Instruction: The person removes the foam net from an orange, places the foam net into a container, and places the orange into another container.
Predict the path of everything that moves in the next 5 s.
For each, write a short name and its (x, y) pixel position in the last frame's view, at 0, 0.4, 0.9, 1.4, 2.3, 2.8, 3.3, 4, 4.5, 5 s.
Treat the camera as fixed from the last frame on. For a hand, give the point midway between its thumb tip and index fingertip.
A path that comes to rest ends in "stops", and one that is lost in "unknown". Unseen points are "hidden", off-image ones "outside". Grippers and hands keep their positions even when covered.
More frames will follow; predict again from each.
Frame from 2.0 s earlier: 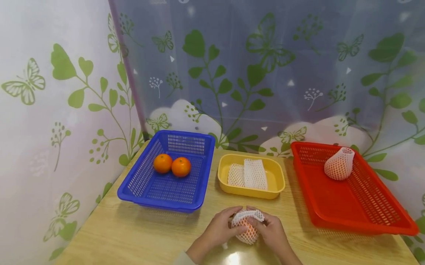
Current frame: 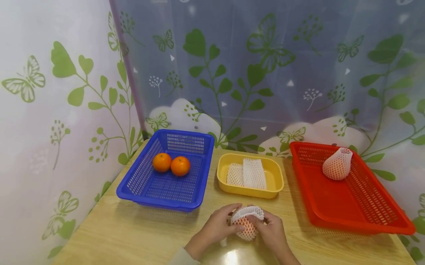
left hand: (242, 211) (242, 212) (240, 211) (240, 210) (238, 211) (238, 212) (238, 211) (235, 213) (234, 212) (238, 213)

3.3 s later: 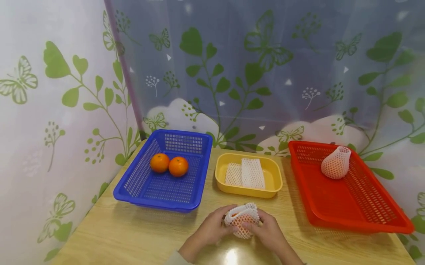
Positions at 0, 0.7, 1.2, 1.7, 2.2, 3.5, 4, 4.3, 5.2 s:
left hand: (237, 211) (234, 213) (232, 213) (236, 214) (233, 212) (232, 214) (224, 213) (228, 209) (233, 210)

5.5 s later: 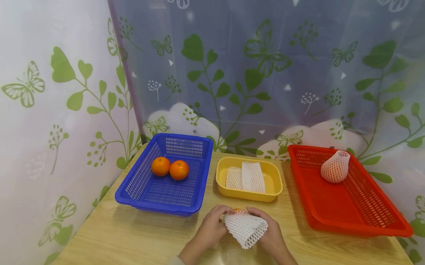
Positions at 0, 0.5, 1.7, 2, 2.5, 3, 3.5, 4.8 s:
white foam net: (246, 229) (243, 219) (250, 199) (252, 192) (258, 179) (253, 174) stops
right hand: (244, 212) (249, 209) (260, 198) (263, 193) (269, 182) (265, 172) (264, 168) (245, 174)

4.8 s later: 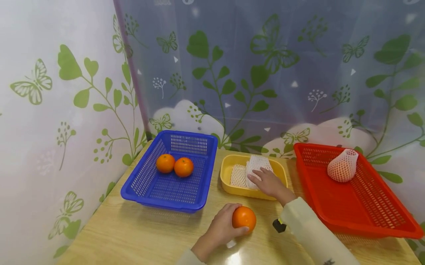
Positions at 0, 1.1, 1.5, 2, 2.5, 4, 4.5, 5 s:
orange: (244, 219) (229, 205) (207, 186) (182, 171) (171, 158) (165, 148) (168, 154) (170, 158)
left hand: (244, 212) (230, 198) (208, 180) (186, 163) (175, 148) (173, 141) (172, 153) (172, 159)
right hand: (249, 171) (236, 172) (221, 177) (205, 183) (205, 185) unknown

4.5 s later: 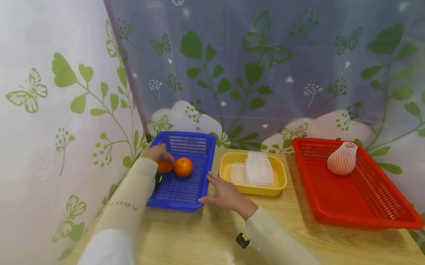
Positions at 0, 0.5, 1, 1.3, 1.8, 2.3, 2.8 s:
left hand: (171, 153) (171, 160) (172, 161) (171, 160) (172, 160) (188, 144) (219, 146)

